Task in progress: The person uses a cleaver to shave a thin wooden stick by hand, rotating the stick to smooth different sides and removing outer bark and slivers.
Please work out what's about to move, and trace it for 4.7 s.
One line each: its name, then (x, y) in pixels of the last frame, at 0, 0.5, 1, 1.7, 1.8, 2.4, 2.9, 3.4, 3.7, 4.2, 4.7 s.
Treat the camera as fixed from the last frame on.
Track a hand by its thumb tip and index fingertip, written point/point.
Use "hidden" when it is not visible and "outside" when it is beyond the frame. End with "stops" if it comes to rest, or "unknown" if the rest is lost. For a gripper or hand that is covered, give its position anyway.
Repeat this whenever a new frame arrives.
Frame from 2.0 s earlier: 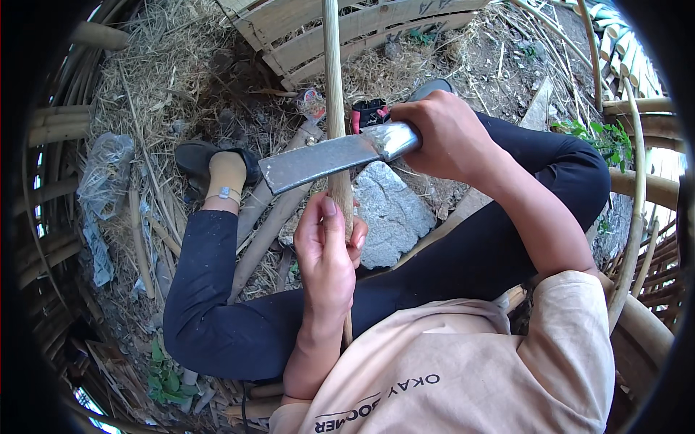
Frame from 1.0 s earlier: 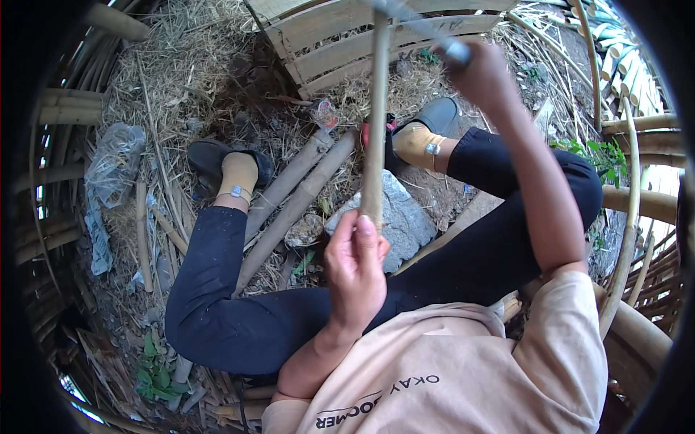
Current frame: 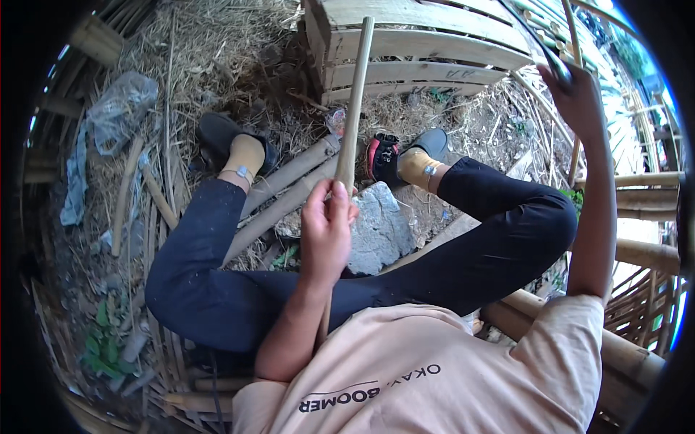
thin bamboo stick: (345, 168) (360, 166) (360, 173) (375, 178) (374, 178) (370, 180) (361, 175) (339, 173) (333, 165) (361, 171) (366, 169)
metal cleaver: (541, 46) (463, 101) (397, 158) (390, 165) (390, 167) (383, 168) (381, 159) (358, 161) (354, 177) (379, 110) (384, 139)
left hand: (340, 183)/(353, 193) (355, 183)/(368, 195) (356, 187)/(370, 201) (370, 197)/(381, 208) (368, 196)/(379, 207) (360, 193)/(374, 207) (349, 188)/(367, 205) (329, 194)/(349, 210) (326, 212)/(346, 227) (346, 204)/(368, 221) (351, 203)/(371, 214)
right hand: (537, 67)/(553, 75) (499, 117)/(510, 115) (418, 171)/(430, 163) (421, 172)/(421, 167) (420, 175)/(420, 169) (412, 176)/(412, 170) (421, 171)/(423, 163) (408, 160)/(415, 151) (408, 149)/(412, 146) (414, 115)/(410, 110) (420, 142)/(417, 130)

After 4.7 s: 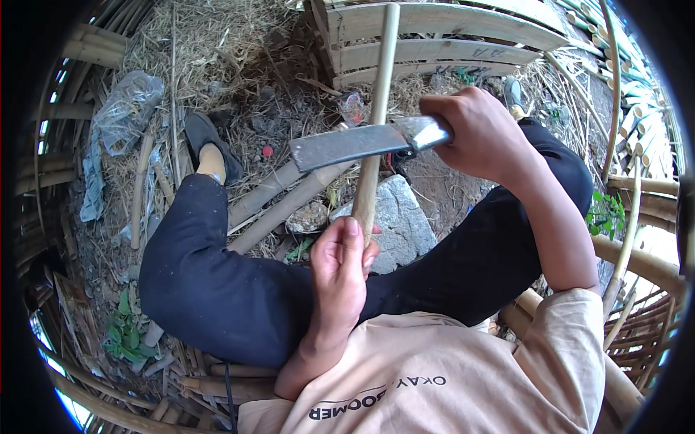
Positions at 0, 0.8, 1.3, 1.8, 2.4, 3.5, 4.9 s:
thin bamboo stick: (369, 176) (350, 166) (347, 156) (358, 152) (343, 147) (357, 158) (359, 152)
metal cleaver: (393, 137) (367, 161) (361, 167) (374, 170) (380, 165) (381, 65) outside
left hand: (349, 218)/(375, 228) (335, 218)/(359, 229) (334, 216)/(357, 227) (346, 220)/(365, 231) (331, 212)/(355, 231) (342, 217)/(364, 238) (346, 220)/(366, 238)
right hand: (437, 140)/(433, 125) (410, 135)/(410, 121) (417, 151)/(419, 133) (424, 168)/(424, 142) (431, 160)/(434, 144) (411, 84)/(419, 77) (459, 36)/(486, 57)

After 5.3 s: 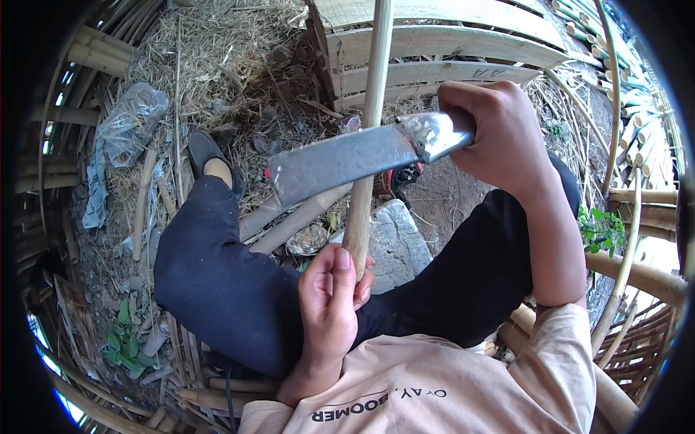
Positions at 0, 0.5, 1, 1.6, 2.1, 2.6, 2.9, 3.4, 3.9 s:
thin bamboo stick: (363, 187) (379, 171) (385, 170) (371, 166) (355, 171) (346, 194) (334, 192) (351, 202) (361, 187)
metal cleaver: (402, 142) (398, 188) (404, 184) (393, 177) (389, 179) (419, 100) (484, 36) (429, 144) (422, 182)
left hand: (341, 249)/(368, 261) (361, 257)/(379, 264) (367, 259)/(382, 259) (347, 252)/(370, 256) (340, 248)/(361, 259) (336, 250)/(356, 262) (327, 258)/(350, 263) (348, 264)/(356, 251) (352, 270)/(350, 254)
right hand: (450, 133)/(453, 120) (450, 165)/(449, 146) (453, 163)/(450, 143) (442, 167)/(443, 154) (434, 170)/(434, 156) (464, 108)/(462, 94) (474, 65)/(489, 75) (453, 146)/(458, 135) (465, 162)/(465, 150)

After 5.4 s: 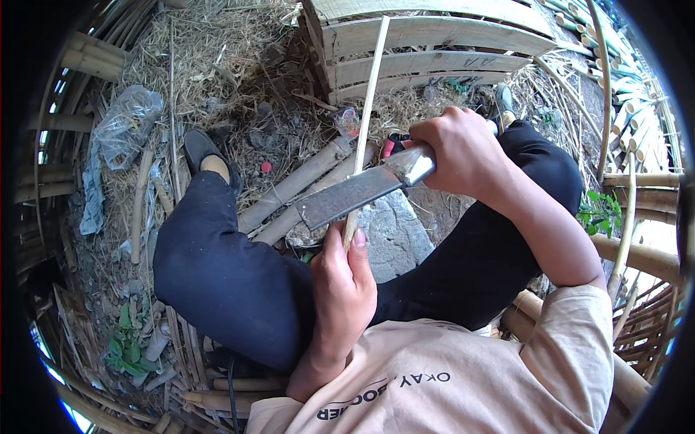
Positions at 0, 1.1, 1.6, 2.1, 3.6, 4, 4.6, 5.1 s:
thin bamboo stick: (358, 174) (352, 182) (359, 189) (368, 188) (373, 175) (346, 176) (385, 195) (398, 232)
metal cleaver: (389, 175) (401, 104) (422, 67) (434, 76) (414, 97) (365, 102) (417, 160) (439, 217)
left hand: (359, 229)/(360, 231) (353, 235)/(357, 241) (363, 236)/(360, 237) (363, 245)/(368, 250) (365, 204)/(384, 214) (344, 196)/(363, 206) (384, 222)/(394, 233) (402, 255)/(408, 265)
right hand: (424, 163)/(427, 151) (432, 120)/(427, 108) (464, 70)/(461, 61) (459, 85)/(463, 75) (451, 100)/(451, 77) (402, 79)/(394, 73) (454, 180)/(455, 151) (466, 240)/(474, 215)

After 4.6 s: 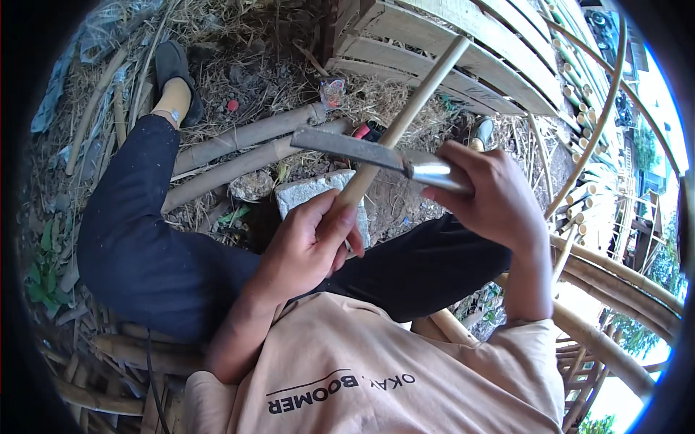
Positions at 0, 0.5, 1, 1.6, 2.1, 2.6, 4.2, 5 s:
thin bamboo stick: (361, 182) (357, 220) (320, 222) (310, 227) (304, 216) (302, 217) (303, 217) (308, 226)
metal cleaver: (402, 162) (400, 218) (357, 212) (345, 188) (340, 186) (334, 198) (348, 180) (363, 162)
left hand: (353, 209)/(356, 220) (355, 243)/(356, 253) (322, 235)/(315, 245) (309, 234)/(304, 240) (304, 222)/(298, 229) (303, 224)/(294, 232) (305, 221)/(297, 228) (308, 231)/(300, 237)
right hand: (429, 193)/(439, 168) (418, 248)/(431, 228) (376, 234)/(392, 229) (357, 210)/(371, 203) (342, 207)/(357, 199) (348, 221)/(358, 206) (369, 197)/(372, 190) (384, 185)/(387, 180)

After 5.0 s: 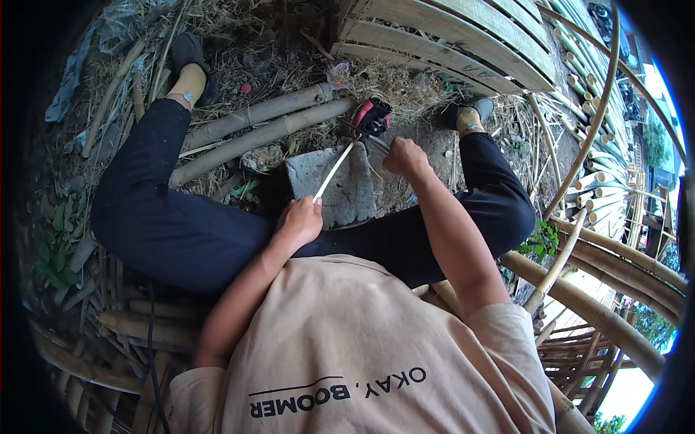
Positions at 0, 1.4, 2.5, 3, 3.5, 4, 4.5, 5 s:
thin bamboo stick: (318, 195) (310, 132) (328, 162) (317, 153) (333, 164) (324, 156) stops
metal cleaver: (371, 138) (341, 139) (385, 102) (353, 123) (393, 105) (350, 126) (363, 124) (365, 118)
left hand: (318, 199)/(311, 208) (318, 132)/(320, 151) (342, 169)/(331, 172) (327, 155)/(320, 166) (337, 169)/(327, 178) (330, 160)/(321, 174) stops
right hand: (392, 159)/(395, 155) (355, 155)/(363, 152) (397, 119)/(401, 119) (378, 139)/(377, 137) (406, 121)/(409, 121) (381, 136)/(379, 132) (387, 135)/(386, 132) (386, 134)/(385, 132)

